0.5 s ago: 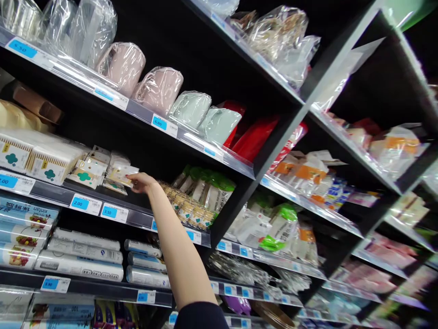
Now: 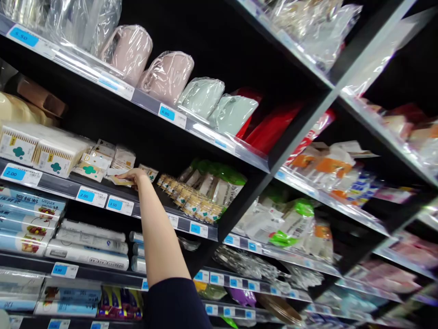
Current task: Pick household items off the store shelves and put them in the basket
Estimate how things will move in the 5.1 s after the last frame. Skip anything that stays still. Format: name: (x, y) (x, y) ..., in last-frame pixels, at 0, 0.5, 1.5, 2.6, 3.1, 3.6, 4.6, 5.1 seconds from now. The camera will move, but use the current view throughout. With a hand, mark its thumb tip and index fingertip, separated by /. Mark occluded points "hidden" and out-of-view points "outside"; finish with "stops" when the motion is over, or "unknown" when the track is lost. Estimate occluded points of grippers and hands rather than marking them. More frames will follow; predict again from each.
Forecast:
toothpick packet with green clover: (120, 176) (180, 231) outside outside outside outside outside outside
right hand: (120, 172)/(125, 176) (158, 244)/(161, 236) outside outside outside outside outside unknown

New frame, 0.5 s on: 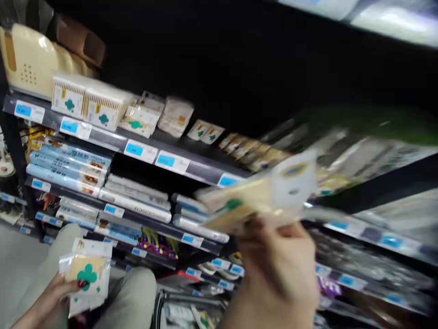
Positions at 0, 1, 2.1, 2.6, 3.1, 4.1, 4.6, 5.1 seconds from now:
stack of clover toothpick packets: hidden (98, 273) (102, 269) (108, 282) (106, 275) hidden hidden hidden
toothpick packet with green clover: (257, 196) (110, 286) (112, 293) (171, 311) (132, 301) outside outside (207, 327)
right hand: (231, 203)/(232, 197) (129, 281)/(128, 269) (142, 277)/(131, 277) (155, 276)/(155, 294) (163, 276)/(155, 291) outside unknown

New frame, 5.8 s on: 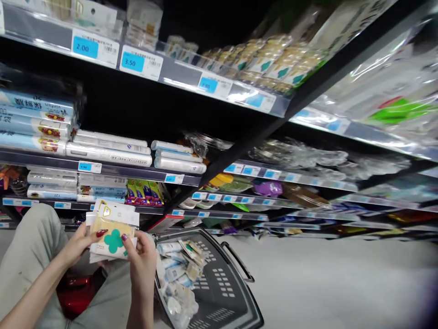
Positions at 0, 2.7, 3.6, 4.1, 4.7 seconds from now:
stack of clover toothpick packets: (112, 230) (129, 229) (109, 236) stops
toothpick packet with green clover: (112, 239) (194, 249) stops
toothpick packet with green clover: hidden (112, 241) (124, 239) (178, 264) (129, 241)
left hand: (107, 231)/(108, 220) (129, 227)/(119, 226) (104, 226)/(105, 221) (98, 227)/(95, 218) (106, 226)/(101, 220)
right hand: (123, 233)/(125, 236) (191, 234)/(186, 241) (134, 233)/(135, 236) (163, 242)/(157, 255) (154, 235)/(147, 249)

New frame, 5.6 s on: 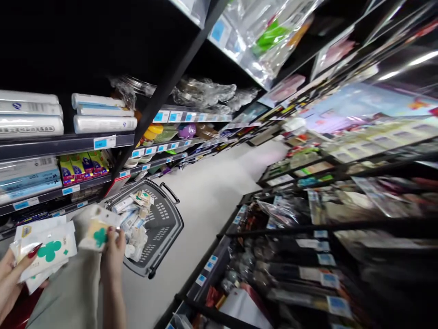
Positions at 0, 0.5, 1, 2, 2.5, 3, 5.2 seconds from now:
stack of clover toothpick packets: (47, 249) (56, 239) (65, 230) (2, 277) hidden hidden (27, 250)
toothpick packet with green clover: (99, 231) (147, 198) (145, 197) (145, 197) hidden hidden hidden
toothpick packet with green clover: (49, 249) (60, 235) (70, 223) (83, 266) (143, 202) hidden (143, 182)
right hand: (112, 226)/(112, 228) (153, 186)/(149, 186) (123, 200)/(118, 204) (91, 248)/(88, 258) (150, 199)/(148, 206) unknown

